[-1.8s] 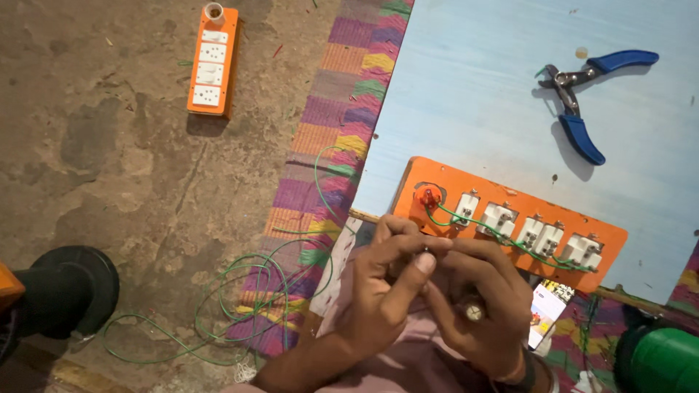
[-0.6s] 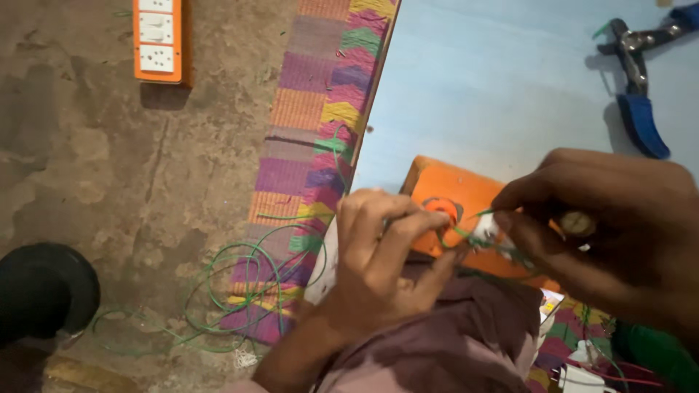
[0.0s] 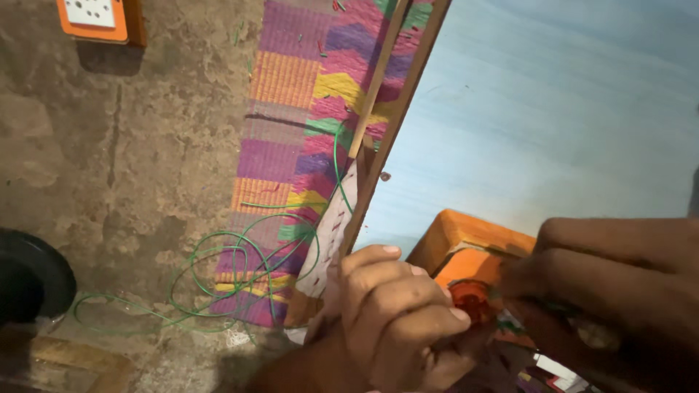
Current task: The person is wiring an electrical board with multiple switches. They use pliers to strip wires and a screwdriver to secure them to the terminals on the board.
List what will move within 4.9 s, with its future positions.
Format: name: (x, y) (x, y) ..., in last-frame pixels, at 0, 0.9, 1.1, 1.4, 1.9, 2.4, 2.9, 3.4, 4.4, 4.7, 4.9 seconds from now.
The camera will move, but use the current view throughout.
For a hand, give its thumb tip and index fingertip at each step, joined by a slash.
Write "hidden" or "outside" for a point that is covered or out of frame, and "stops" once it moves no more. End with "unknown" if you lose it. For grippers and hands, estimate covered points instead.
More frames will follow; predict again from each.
yellow-handled screwdriver: (592, 332) outside outside outside (614, 379) (614, 384) outside outside (595, 381) (560, 388) (554, 365)
short green wire piece: hidden hidden (543, 308) (552, 295) (552, 273) (554, 274) (556, 273) (550, 265) stops
left hand: (478, 311)/(452, 314) (472, 336)/(457, 317) (484, 311)/(457, 304) (490, 309)/(475, 300) (482, 295)/(491, 287) (488, 294)/(493, 291) (493, 295)/(492, 289) (493, 289)/(494, 286) (500, 295)/(495, 285) (502, 293)/(496, 282) (498, 289)/(496, 282)
right hand: (511, 310)/(508, 289) (523, 340)/(514, 306) (521, 308)/(510, 274) outside/(640, 359) outside (654, 388)/(697, 348) (595, 389)/outside (591, 375)/outside (619, 343)/(671, 309) (590, 392)/(617, 387) (564, 342)/(603, 341)

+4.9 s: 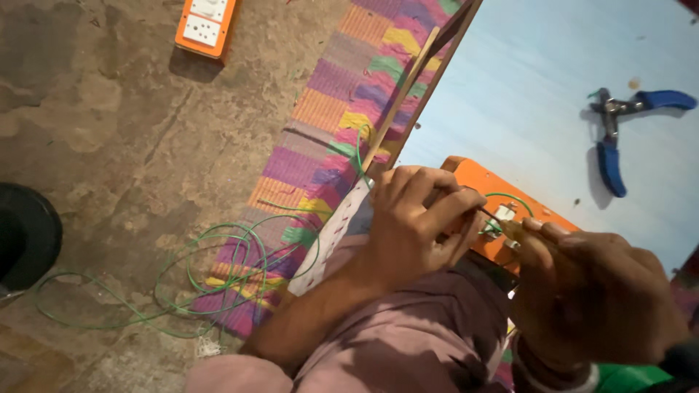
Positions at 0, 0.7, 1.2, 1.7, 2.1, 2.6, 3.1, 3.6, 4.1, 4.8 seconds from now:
yellow-handled screwdriver: (519, 233) (517, 222) (547, 222) (510, 226) (518, 225) (586, 145) (543, 200) stops
short green wire piece: (511, 196) (502, 197) (505, 195) (499, 195) (494, 195) (504, 211) (601, 139) (582, 140) (577, 149) (577, 149)
long tangled green wire: (218, 271) (218, 271) (218, 271) (218, 271) (218, 271) (218, 271) (235, 244) (224, 258) (229, 260) (239, 265)
left hand: (480, 216)/(480, 200) (483, 215)/(480, 200) (478, 213)/(478, 198) (479, 215)/(477, 197) (474, 210)/(472, 195) (411, 282)/(420, 261) (582, 244)/(570, 227) (502, 219)/(507, 171) (488, 222)/(506, 173) (484, 224)/(507, 160)
right hand: (524, 238)/(546, 229) (556, 247)/(568, 221) (554, 226)/(606, 175) (540, 227)/(549, 222) (530, 234)/(557, 229) (645, 174)/(673, 157) (467, 320)/(446, 301) (503, 271)/(516, 262) (516, 257)/(522, 249) (529, 253)/(536, 247)

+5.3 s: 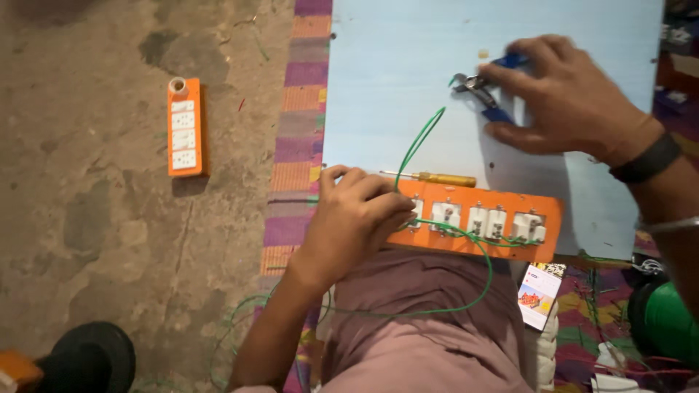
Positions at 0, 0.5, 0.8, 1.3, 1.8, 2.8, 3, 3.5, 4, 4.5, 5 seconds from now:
blue-handled wire stripper pliers: (489, 87) (492, 305) (447, 289) (442, 287) (445, 301) (479, 289) (481, 288) (481, 288) (480, 298) (582, 198) (523, 106)
short green wire piece: (426, 129) (416, 124) (413, 126) (412, 127) (412, 132) (405, 132) (410, 139) (409, 144) (417, 146) (410, 130) (383, 112)
long tangled green wire: (246, 322) (245, 323) (249, 322) (249, 318) (248, 314) (248, 299) stops
left hand: (409, 218)/(405, 209) (415, 224)/(406, 218) (416, 233)/(408, 223) (414, 234)/(408, 225) (410, 252)/(414, 228) (451, 255)/(456, 226) (450, 258)/(462, 233) (450, 261)/(459, 237) (459, 277)/(444, 257) (467, 232)/(406, 229) (426, 207)/(433, 187)
right hand: (495, 133)/(490, 68) (539, 311)/(461, 255) (481, 320)/(426, 271) (476, 315)/(422, 269) (462, 336)/(431, 292) (464, 322)/(475, 237) (469, 318)/(478, 234) (476, 308)/(480, 238) (478, 322)/(469, 256) (537, 239)/(567, 172) (506, 150)/(514, 100)

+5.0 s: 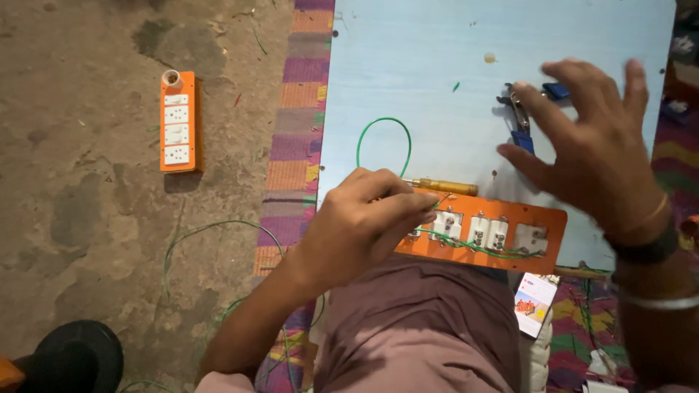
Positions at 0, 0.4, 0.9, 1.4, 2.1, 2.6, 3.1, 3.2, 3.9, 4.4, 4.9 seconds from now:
blue-handled wire stripper pliers: (528, 115) (529, 111) (525, 108) (630, 175) (492, 282) (490, 281) (494, 282) (493, 281) (497, 285) (504, 282) (497, 284)
short green wire piece: (386, 120) (388, 125) (388, 120) (393, 121) (404, 126) (406, 127) stops
left hand: (427, 219)/(434, 199) (426, 233)/(423, 225) (435, 219)/(441, 205) (437, 226)/(453, 205) (451, 248)/(462, 228) (451, 246)/(465, 226) (452, 250)/(469, 228) (452, 249)/(469, 227) (453, 253)/(471, 234) (457, 254)/(477, 231) (453, 252)/(469, 231)
right hand: (509, 159)/(520, 108) (484, 196)/(509, 145) (522, 170)/(536, 95) (643, 223)/(599, 145) (488, 332)/(478, 233) (479, 320)/(487, 238) (482, 321)/(493, 239) (481, 317)/(494, 238) (481, 323)/(494, 243) (502, 326)/(498, 247) (491, 334)/(491, 243)

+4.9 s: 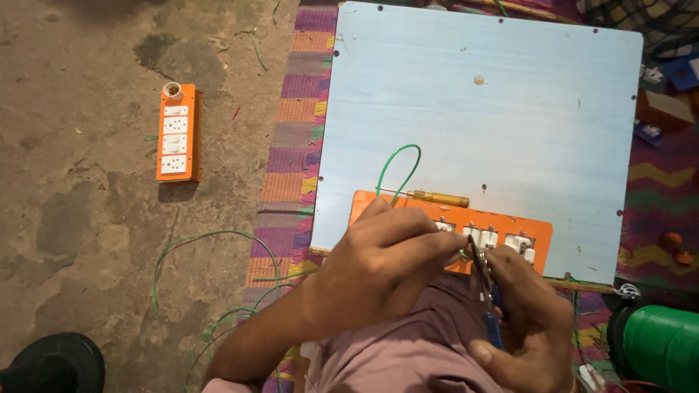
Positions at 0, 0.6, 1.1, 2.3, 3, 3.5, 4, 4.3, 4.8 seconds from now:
blue-handled wire stripper pliers: (487, 293) (498, 301) (498, 303) (495, 313) (487, 310) (571, 210) (499, 132) stops
short green wire piece: (404, 146) (409, 151) (410, 152) (416, 160) (414, 160) (390, 136) (386, 129) (392, 136) (377, 136)
left hand: (446, 260)/(460, 240) (445, 267)/(463, 250) (442, 268)/(460, 252) (442, 285)/(453, 268) (444, 285)/(450, 270) (428, 238)/(442, 221) (431, 216)/(429, 207) (432, 234)/(431, 225) (414, 236)/(428, 227)
right hand: (482, 344)/(481, 254) (494, 352)/(466, 261) (496, 350)/(467, 257) (507, 362)/(453, 276) (491, 349)/(459, 277) (531, 236)/(555, 168) (467, 199)/(477, 147) (454, 249)/(461, 222) (453, 239)/(455, 244)

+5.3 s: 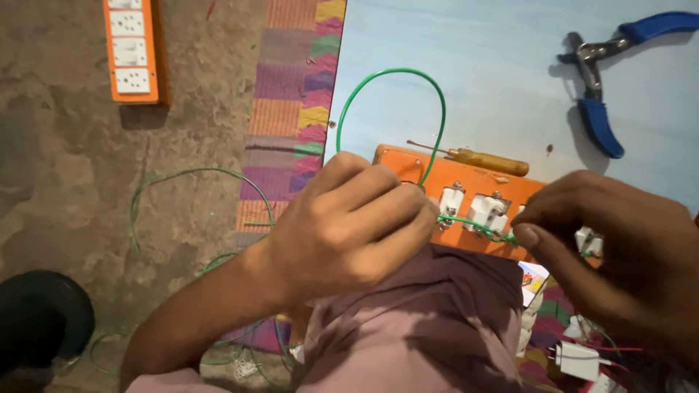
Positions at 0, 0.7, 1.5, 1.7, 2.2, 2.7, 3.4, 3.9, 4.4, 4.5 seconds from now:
short green wire piece: (398, 71) (413, 76) (392, 80) (402, 83) (399, 84) (410, 83) (426, 80) (430, 78) stops
left hand: (427, 223)/(425, 215) (416, 229)/(410, 216) (405, 220)/(428, 198) (422, 229)/(441, 211) (411, 229)/(424, 216) (417, 230)/(414, 222) (428, 229)/(412, 225) (430, 225)/(415, 226) (431, 222)/(418, 221) (432, 221)/(420, 219)
right hand: (521, 236)/(522, 228) (480, 226)/(476, 214) (636, 251)/(656, 232) (589, 255)/(605, 233) (541, 252)/(556, 241) (545, 257)/(555, 238) (550, 261)/(561, 241) (501, 253)/(513, 235) (482, 246)/(482, 219) (488, 247)/(481, 219)

